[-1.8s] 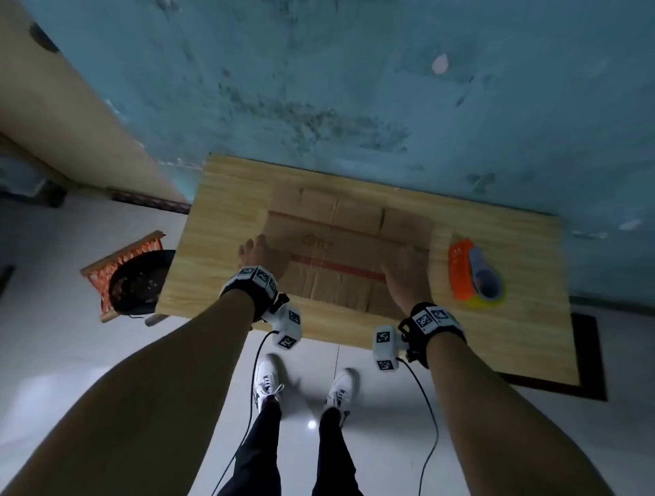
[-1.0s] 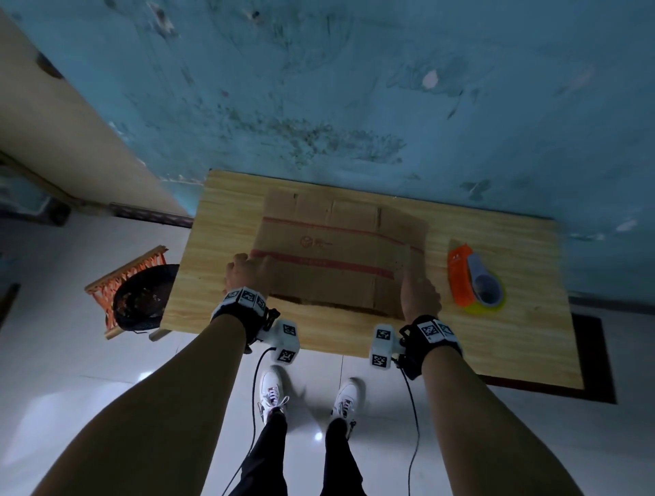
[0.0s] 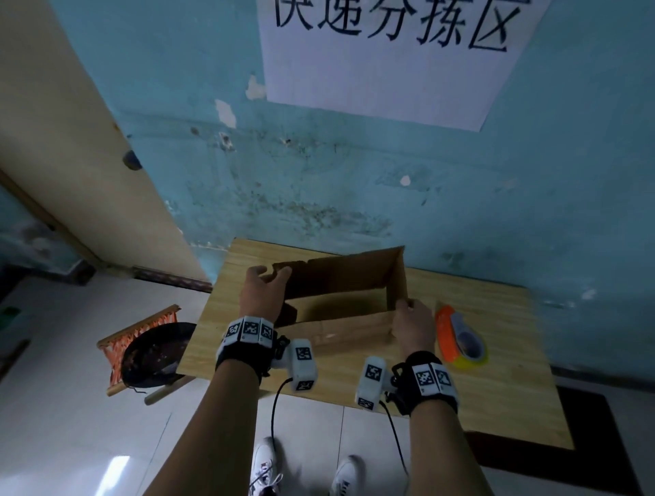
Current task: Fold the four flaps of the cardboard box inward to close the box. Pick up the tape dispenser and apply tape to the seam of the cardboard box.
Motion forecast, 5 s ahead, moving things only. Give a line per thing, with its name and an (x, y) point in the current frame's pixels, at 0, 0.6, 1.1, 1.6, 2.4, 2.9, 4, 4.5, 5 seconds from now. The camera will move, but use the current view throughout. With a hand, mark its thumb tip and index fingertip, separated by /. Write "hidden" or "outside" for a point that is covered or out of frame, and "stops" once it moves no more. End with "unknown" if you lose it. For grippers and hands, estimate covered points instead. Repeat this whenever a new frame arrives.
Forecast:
brown cardboard box: (341, 301) (332, 309) (332, 311) (331, 313) (333, 309) (326, 305) (335, 300) stops
orange tape dispenser: (461, 337) (461, 337) (461, 337) (461, 337) (461, 337) (461, 337) (461, 337) (457, 332) (443, 314)
left hand: (287, 267)/(266, 266) (291, 305)/(277, 316) (284, 317)/(283, 308) (284, 326)/(283, 314) (294, 326)/(287, 315) (283, 307)/(267, 269) (295, 315)/(311, 286) (317, 301)/(311, 288) (317, 303)/(312, 285)
right hand: (402, 300)/(396, 305) (400, 306)/(392, 296) (388, 325)/(389, 308) (371, 327)/(381, 314) (372, 313)/(379, 306) (378, 290)/(388, 298) (390, 294)/(394, 314) (435, 334)/(435, 344) (443, 315)/(448, 313)

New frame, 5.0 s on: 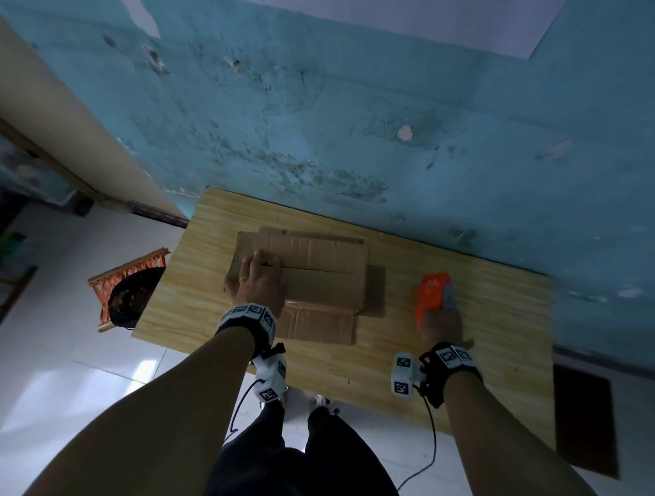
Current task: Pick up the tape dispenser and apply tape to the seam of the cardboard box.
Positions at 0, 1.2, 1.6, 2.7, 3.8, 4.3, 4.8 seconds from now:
brown cardboard box: (305, 280) (287, 289) (274, 286) stops
orange tape dispenser: (437, 302) (266, 249) (269, 251) (267, 255) (261, 256) (268, 259) (268, 258)
left hand: (281, 282)/(279, 259) (247, 282)/(252, 264) (219, 255)/(230, 244) (215, 248)/(216, 247) (206, 255)/(207, 252) (222, 270)/(225, 266) (233, 272)/(234, 269)
right hand: (433, 310)/(440, 306) (249, 244)/(263, 249) (248, 246)/(261, 247) (247, 250)/(263, 250) (237, 249)/(260, 250) (246, 249)/(269, 255) (244, 247)/(273, 255)

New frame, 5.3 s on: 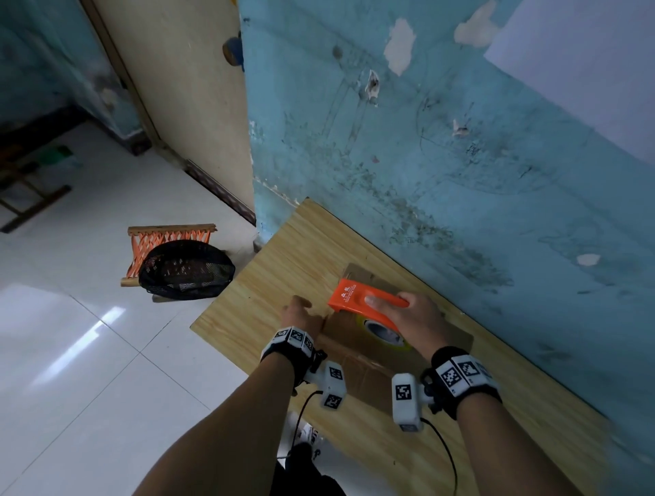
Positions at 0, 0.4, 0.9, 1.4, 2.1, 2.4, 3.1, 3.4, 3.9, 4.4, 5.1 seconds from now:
brown cardboard box: (377, 343) (379, 343) (381, 344) (380, 346) (382, 350) (386, 350) (407, 357) (410, 360) (415, 362) (419, 360) (427, 365)
orange tape dispenser: (370, 307) (371, 308) (371, 311) (371, 310) (376, 315) (380, 317) (411, 329) (440, 343) (451, 349) (457, 351) (484, 366)
left hand: (320, 314)/(311, 304) (327, 308)/(334, 300) (362, 338)/(348, 303) (361, 325)/(352, 296) (362, 334)/(340, 306) (363, 337)/(354, 302) (362, 343)/(359, 281) (364, 342)/(360, 283) (364, 337)/(366, 278) (407, 358)/(415, 289) (408, 378)/(427, 302)
right hand: (370, 297)/(385, 312) (371, 297)/(386, 310) (370, 297)/(384, 312) (369, 298)/(385, 316) (373, 307)/(385, 317) (377, 310)/(389, 323) (412, 325)/(419, 332) (442, 339)/(447, 345) (451, 346)/(459, 354) (455, 345)/(461, 353) (486, 362)/(490, 372)

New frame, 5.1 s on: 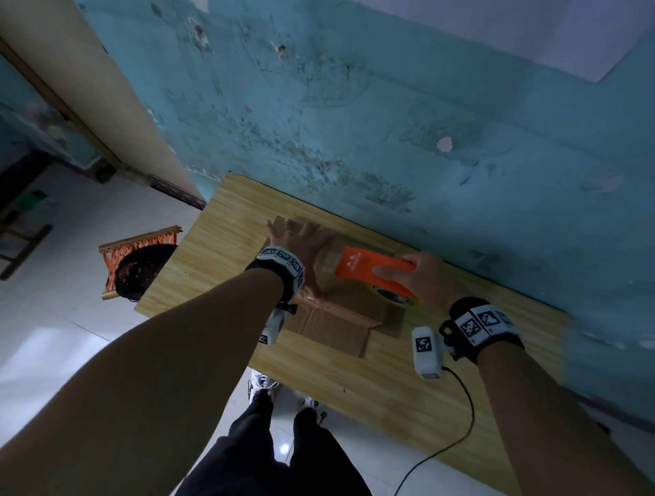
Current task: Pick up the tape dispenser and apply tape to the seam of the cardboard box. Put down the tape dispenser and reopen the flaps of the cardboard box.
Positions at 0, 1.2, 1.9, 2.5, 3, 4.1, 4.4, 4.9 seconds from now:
brown cardboard box: (327, 286) (333, 281) (321, 272) (322, 272) (320, 271) stops
orange tape dispenser: (378, 273) (442, 300) (427, 294) (456, 309) (438, 311) (411, 293) (400, 315) (435, 312)
left hand: (323, 305)/(336, 234) (386, 316)/(376, 249) (390, 307)/(383, 244) (385, 308)/(382, 244) (390, 307)/(382, 243) (389, 305)/(383, 243) stops
right hand: (373, 268)/(388, 279) (439, 297)/(451, 306) (428, 293)/(433, 300) (457, 308)/(463, 316) (435, 309)/(445, 317) (402, 286)/(423, 302) (393, 309)/(409, 326) (421, 319)/(438, 330)

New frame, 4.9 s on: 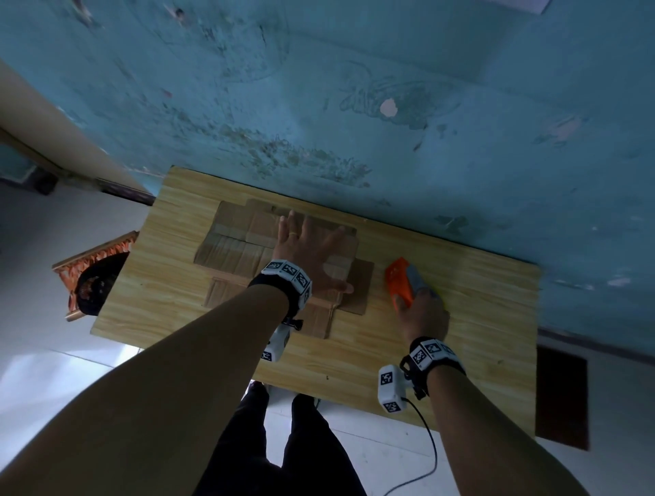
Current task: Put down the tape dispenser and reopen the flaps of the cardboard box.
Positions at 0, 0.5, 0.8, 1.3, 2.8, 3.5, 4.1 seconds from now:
brown cardboard box: (277, 262) (273, 263) (274, 264) (266, 264) (281, 257) (295, 245) (293, 246)
orange tape dispenser: (408, 286) (406, 305) stops
left hand: (355, 286)/(341, 223) (321, 261)/(297, 206) (246, 240)/(188, 207) (201, 224)/(192, 241) (198, 282)/(199, 254) (206, 246)/(222, 261) (205, 213)/(209, 227)
right hand: (395, 295)/(414, 303) (370, 264)/(388, 265) (323, 253)/(342, 257) (344, 242)/(337, 266) (351, 311)/(356, 313) (369, 286)/(368, 291) (370, 256)/(412, 261)

